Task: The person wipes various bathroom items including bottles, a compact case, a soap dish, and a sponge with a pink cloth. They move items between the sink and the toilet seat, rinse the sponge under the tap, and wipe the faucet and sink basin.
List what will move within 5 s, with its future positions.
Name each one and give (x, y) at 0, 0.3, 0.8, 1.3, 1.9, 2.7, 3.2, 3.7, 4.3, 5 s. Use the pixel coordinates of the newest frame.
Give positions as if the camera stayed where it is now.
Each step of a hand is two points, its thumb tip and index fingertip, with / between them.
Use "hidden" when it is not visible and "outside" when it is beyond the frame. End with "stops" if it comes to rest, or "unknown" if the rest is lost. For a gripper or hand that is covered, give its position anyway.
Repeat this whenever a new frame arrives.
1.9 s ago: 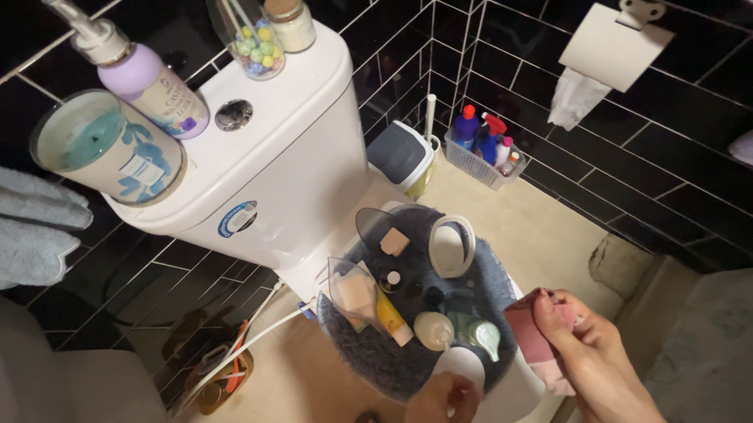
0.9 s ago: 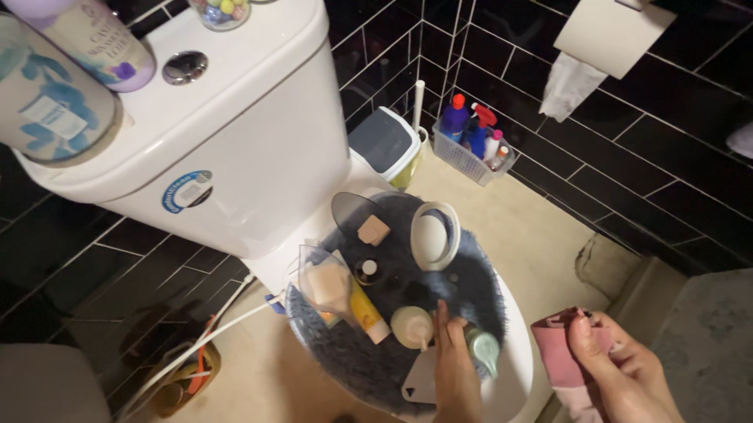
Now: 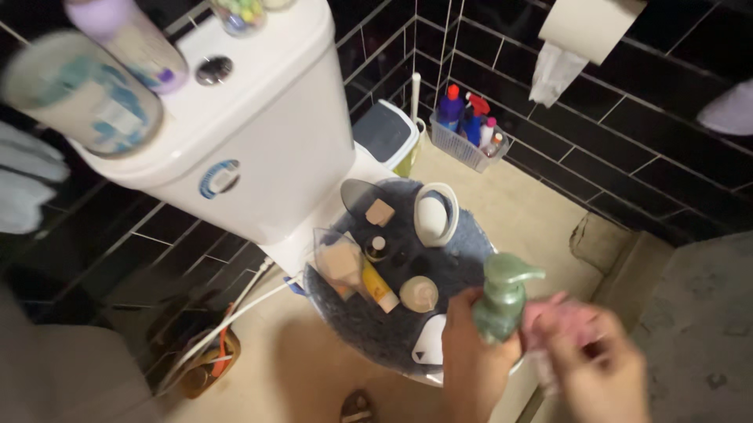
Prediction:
pink cloth: (559, 329) (538, 315) (552, 299) hidden hidden hidden hidden (547, 294) (437, 323) (376, 340)
green pump bottle: (500, 308) (509, 411) outside hidden hidden hidden hidden hidden hidden hidden
left hand: (522, 320)/(483, 291) (527, 412)/(475, 351) (480, 416)/(395, 301) outside/(283, 302) outside/(322, 300) outside/(251, 197) unknown
right hand: (550, 317)/(557, 317) (538, 346)/(515, 312) (523, 303)/(518, 288) unknown

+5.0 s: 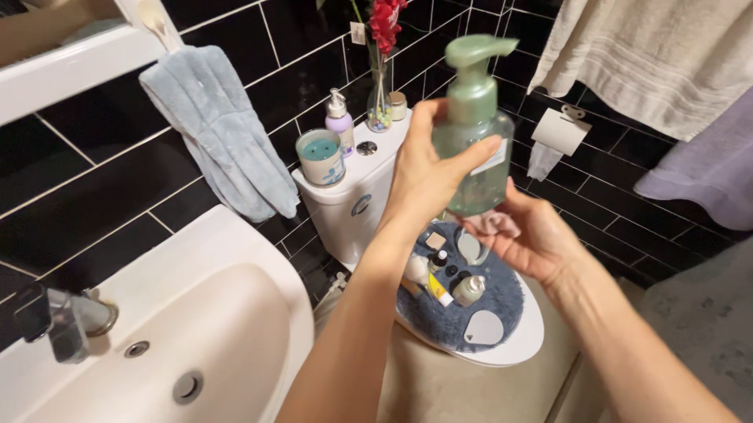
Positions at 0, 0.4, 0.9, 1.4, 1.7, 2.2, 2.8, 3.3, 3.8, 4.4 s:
pink cloth: (494, 222) (497, 208) (467, 199) (459, 192) (421, 236) (378, 242) (317, 252) (154, 268) outside outside
green pump bottle: (474, 139) (468, 123) (428, 126) (396, 182) (348, 212) (303, 253) (249, 282) (11, 308) outside outside
left hand: (497, 141)/(456, 98) (495, 125)/(458, 86) (463, 119)/(401, 127) (412, 159)/(373, 159) (364, 193)/(325, 186) (320, 238)/(280, 219) (274, 278)/(231, 239) (68, 308)/(4, 260) outside outside
right hand: (505, 177)/(471, 189) (506, 165)/(481, 183) (463, 224)/(467, 205) (446, 193)/(452, 197) (417, 226)/(412, 232) (358, 236)/(360, 240) (300, 292)/(278, 235) (129, 305)/(128, 262) outside outside

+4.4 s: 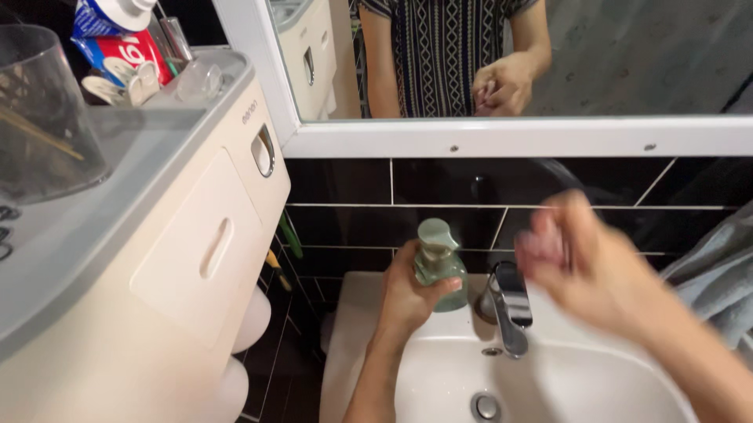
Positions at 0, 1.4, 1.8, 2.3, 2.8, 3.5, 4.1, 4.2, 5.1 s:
pink cloth: (541, 247) (515, 396) (529, 396) (557, 377) (556, 375) (587, 374) outside outside outside
green pump bottle: (440, 268) (465, 266) (464, 274) (460, 277) (455, 272) (445, 274) stops
left hand: (462, 281)/(434, 242) (482, 296)/(459, 257) (477, 299)/(461, 259) (484, 304)/(452, 248) (470, 296)/(456, 259) (458, 298)/(440, 239) outside outside outside
right hand: (535, 258)/(553, 243) (536, 408)/(508, 376) (534, 384)/(533, 385) (543, 374)/(557, 372) (542, 389)/(551, 376) (571, 367)/(593, 377) outside outside outside

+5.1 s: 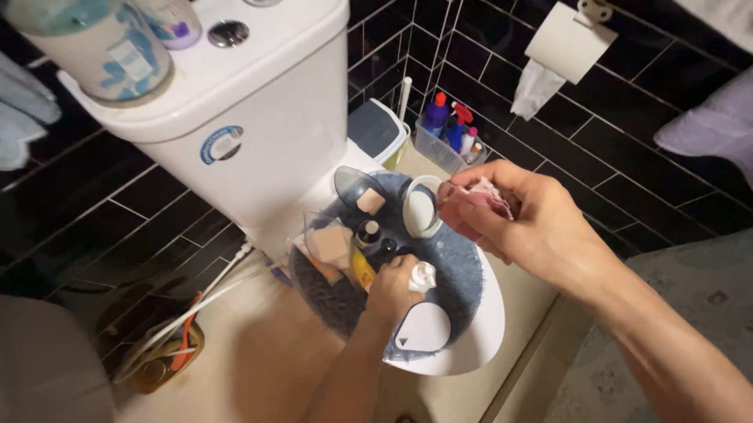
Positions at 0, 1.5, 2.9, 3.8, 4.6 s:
cream castile soap bottle with white pump: (414, 278) outside hidden hidden hidden
left hand: (417, 294)/(414, 269) outside unknown

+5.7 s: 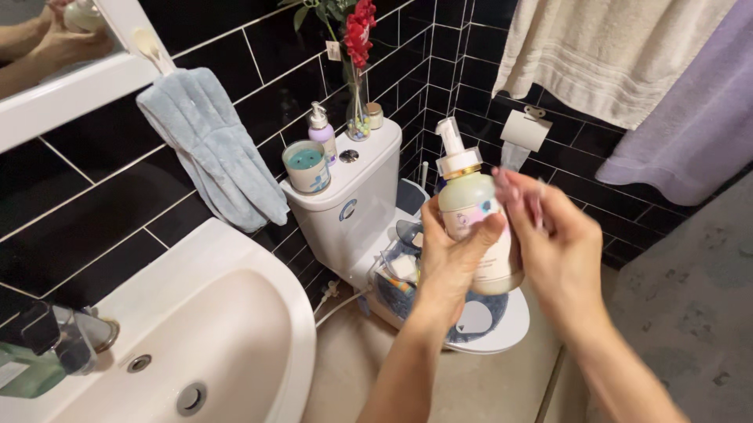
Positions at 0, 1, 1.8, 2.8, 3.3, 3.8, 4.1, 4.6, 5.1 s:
pink cloth: (524, 202) (505, 208) (482, 191) (408, 171) (348, 187) (257, 254) (70, 321) outside outside
cream castile soap bottle with white pump: (478, 223) (468, 218) (447, 225) (378, 204) (323, 226) (221, 281) (22, 368) outside outside
left hand: (499, 215)/(459, 190) (485, 253)/(432, 170) (400, 205)/(399, 178) (329, 201)/(337, 173) (256, 216)/(272, 185) (186, 272)/(161, 244) outside outside outside
right hand: (508, 204)/(506, 178) (456, 227)/(458, 195) (438, 213)/(442, 199) (364, 201)/(377, 190) (307, 236)/(326, 214) (205, 283)/(205, 254) outside/(21, 333) outside outside

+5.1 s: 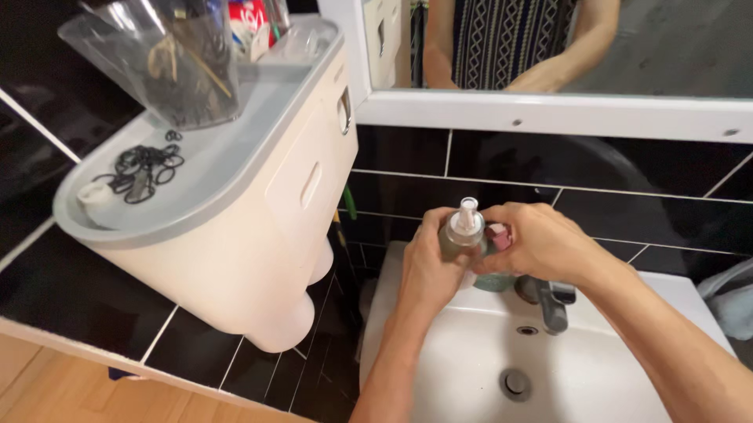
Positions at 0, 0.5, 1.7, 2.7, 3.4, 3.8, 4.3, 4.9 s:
pink cloth: (499, 236) (506, 233) (522, 224) hidden hidden (538, 241) (566, 244) (558, 246)
green pump bottle: (494, 277) (494, 258) (498, 255) (494, 252) (499, 248) stops
right hand: (472, 273)/(483, 229) (479, 265)/(491, 226) (506, 244)/(507, 209) (505, 230)/(511, 204) (511, 256)/(516, 202) (520, 264)/(525, 195) (544, 263)/(543, 209) (534, 266)/(539, 223)

